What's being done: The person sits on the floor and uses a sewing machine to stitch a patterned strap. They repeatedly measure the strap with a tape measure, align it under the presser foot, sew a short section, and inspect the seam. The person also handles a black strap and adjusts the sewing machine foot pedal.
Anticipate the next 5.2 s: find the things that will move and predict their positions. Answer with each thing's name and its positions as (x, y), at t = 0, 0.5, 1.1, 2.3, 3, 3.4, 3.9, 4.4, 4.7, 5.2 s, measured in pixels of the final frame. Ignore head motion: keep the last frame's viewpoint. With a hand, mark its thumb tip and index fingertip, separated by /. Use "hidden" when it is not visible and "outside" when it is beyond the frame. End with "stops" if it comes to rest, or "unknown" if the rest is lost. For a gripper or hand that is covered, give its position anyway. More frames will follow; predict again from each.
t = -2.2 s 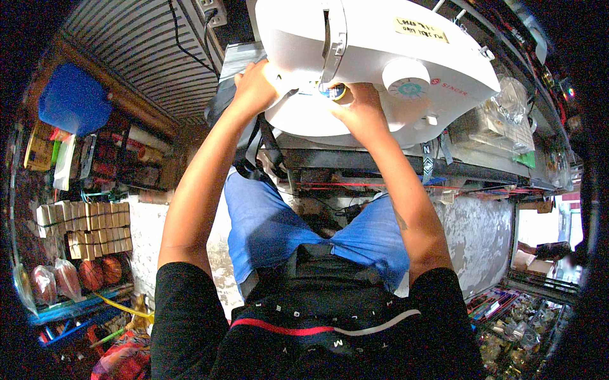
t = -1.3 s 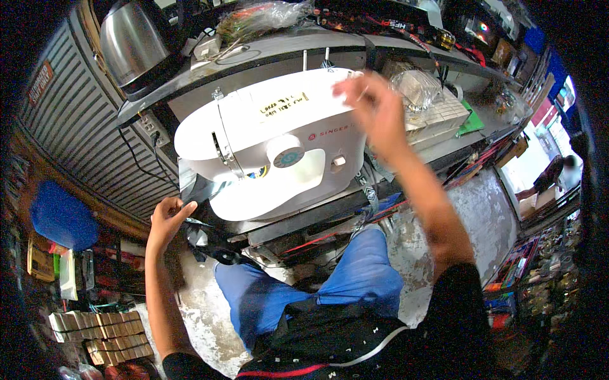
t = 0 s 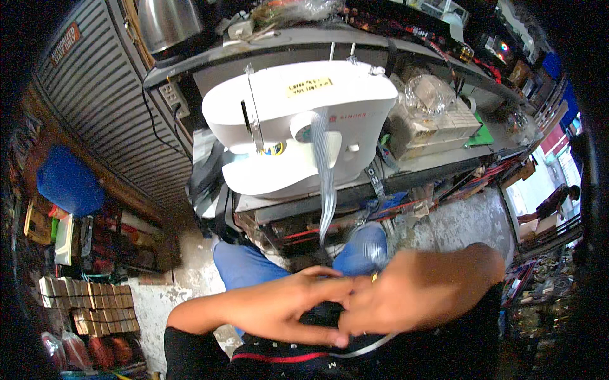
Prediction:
black-and-white patterned lanyard strap: (328, 214) (301, 209) (326, 263) (255, 212) (265, 241) (269, 236) (279, 232) (277, 232) stops
left hand: (341, 344)/(370, 277) (301, 234)/(288, 198) (315, 275)/(325, 245) (230, 182)/(224, 153) (249, 225)/(259, 208) (241, 219)/(251, 205) (277, 228)/(258, 206) (274, 228)/(249, 206) stops
right hand: (369, 319)/(364, 313) (320, 229)/(320, 217) (327, 277)/(319, 265) (289, 244)/(293, 234) (288, 231)/(275, 233) (305, 250)/(300, 246) (311, 242)/(305, 243) unknown

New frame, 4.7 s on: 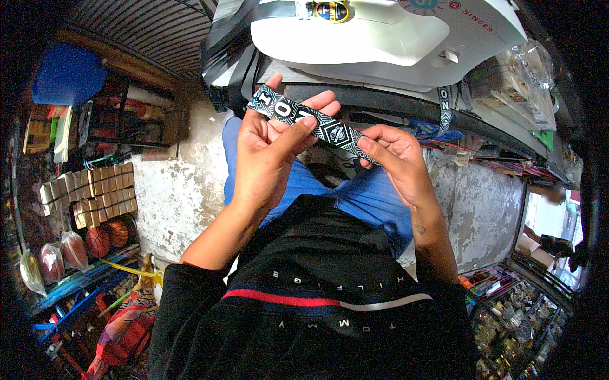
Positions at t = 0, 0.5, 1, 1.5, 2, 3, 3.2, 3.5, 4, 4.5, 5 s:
black-and-white patterned lanyard strap: (314, 123) (310, 125) (349, 133) (388, 158) (404, 131) (426, 130) (416, 123) (410, 135) (390, 120) (396, 112) (402, 116)
gold and blue medal: hidden hidden hidden hidden hidden hidden hidden hidden hidden (534, 73) (544, 82)
left hand: (312, 116)/(280, 77) (309, 118)/(281, 77) (328, 149)/(324, 138) (369, 149)/(372, 137) (377, 132)/(377, 131) (412, 132)/(415, 142) (405, 121)/(405, 144) (398, 131)/(399, 155) (377, 113)/(377, 145) (385, 110)/(382, 139) (386, 113)/(376, 141)
right hand: (364, 142)/(355, 140) (360, 142)/(354, 142) (379, 132)/(372, 135) (393, 139)/(376, 136) (409, 129)/(412, 119) (419, 137)/(425, 126) (478, 115)/(483, 98) (520, 69)/(521, 59) (525, 66)/(531, 65) (536, 80)/(538, 77) (548, 88)/(551, 65)

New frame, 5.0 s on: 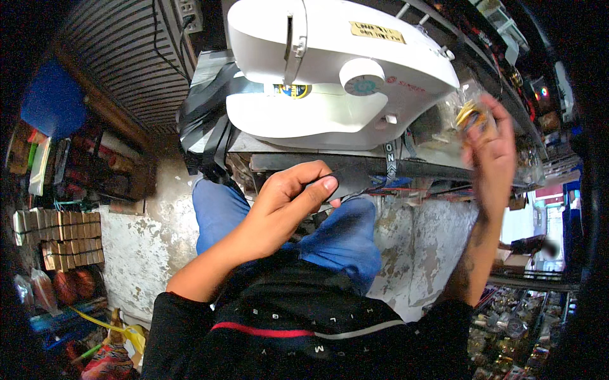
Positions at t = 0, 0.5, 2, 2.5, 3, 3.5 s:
black-and-white patterned lanyard strap: (347, 180) (352, 207) (339, 214) (347, 213) (351, 222) (344, 229)
gold and blue medal: (473, 119) (384, 187) (365, 202) (348, 201) (342, 208) (344, 213)
left hand: (335, 180)/(329, 202) (338, 206)/(334, 222) (332, 212)/(332, 230) (331, 213)/(332, 227) (334, 222)/(331, 232) (333, 226)/(331, 232)
right hand: (475, 124)/(481, 101) (389, 168)/(365, 150) (375, 191)/(350, 167) (365, 196)/(339, 168) (373, 209)/(335, 174) (354, 219)/(328, 193)

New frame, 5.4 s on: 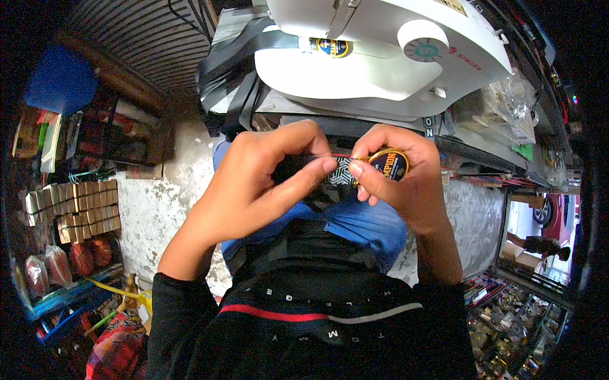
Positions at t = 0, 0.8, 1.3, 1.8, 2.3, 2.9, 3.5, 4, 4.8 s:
black-and-white patterned lanyard strap: (341, 171) (262, 94) (260, 92) (261, 98) (261, 97) (259, 97) (261, 98) (241, 86) (269, 71)
gold and blue medal: (385, 165) (333, 62) (334, 62) (333, 61) (334, 61) (336, 58) (338, 55) (347, 53) (338, 47)
black-and-white patterned lanyard strap: (429, 127) (429, 127) (429, 127) (429, 127) (429, 127) (429, 127) (429, 127) (429, 127) (445, 4)
left hand: (327, 171)/(314, 161) (296, 60)/(292, 42) (296, 61)/(291, 45) (294, 58)/(290, 47) (298, 56)/(292, 43) (297, 54)/(290, 37) (293, 45)/(289, 36) (248, 47)/(252, 38) (290, 114)/(291, 96)
right hand: (352, 168)/(357, 162) (326, 77)/(326, 57) (323, 79)/(323, 58) (323, 79)/(321, 57) (323, 78)/(329, 58) (325, 79)/(332, 55) (325, 71)/(337, 54) (327, 74)/(337, 56) (466, 8)/(465, 7)

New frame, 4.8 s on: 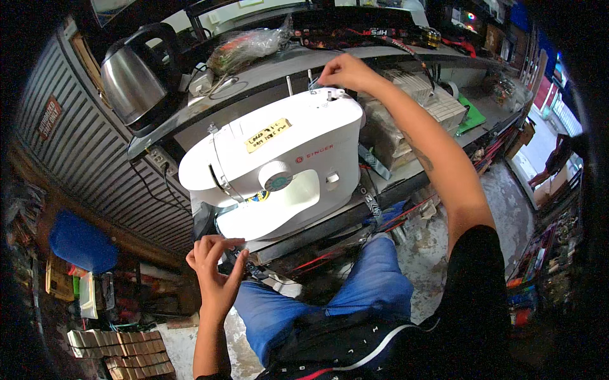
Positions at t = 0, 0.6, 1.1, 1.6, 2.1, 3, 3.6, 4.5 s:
black-and-white patterned lanyard strap: (319, 84) (379, 322) (296, 210) (282, 215) (343, 279) (271, 227) (287, 260) (289, 275)
left hand: (244, 256)/(238, 246) (355, 349)/(368, 299) (268, 245)/(279, 212) (239, 241)/(226, 226) (277, 293)/(285, 294) (215, 222)/(213, 184) (281, 287)/(295, 272) (267, 273)/(247, 251)
right hand: (320, 83)/(321, 80) (361, 339)/(350, 333) (335, 225)/(327, 228) (287, 265)/(273, 253) (347, 291)/(338, 280) (277, 285)/(269, 285) (253, 243)/(249, 239) (311, 275)/(307, 274)

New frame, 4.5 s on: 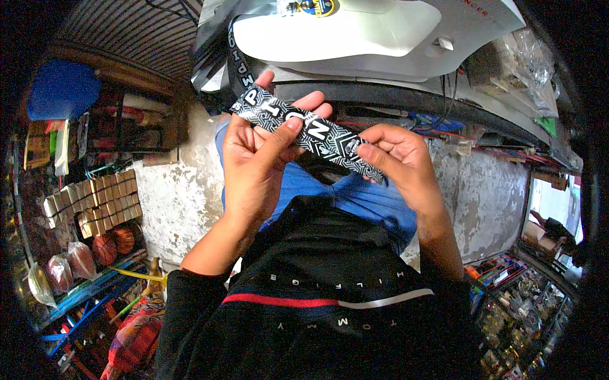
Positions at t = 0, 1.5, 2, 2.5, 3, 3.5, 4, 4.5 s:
black-and-white patterned lanyard strap: (306, 131) (306, 124) (305, 126) (310, 130) (310, 130) (360, 146) (402, 113) (412, 124)
left hand: (298, 120)/(272, 76) (300, 106)/(268, 68) (296, 108)/(267, 71) (292, 109)/(272, 74) (292, 110)/(273, 76) (343, 183)/(355, 167) (374, 119)/(373, 117) (392, 126)/(386, 110)
right hand: (359, 150)/(351, 144) (359, 143)/(359, 140) (361, 140)/(358, 141) (355, 143)/(354, 142) (355, 145)/(355, 143) (379, 143)/(375, 148) (423, 134)/(408, 107) (408, 131)/(421, 142)

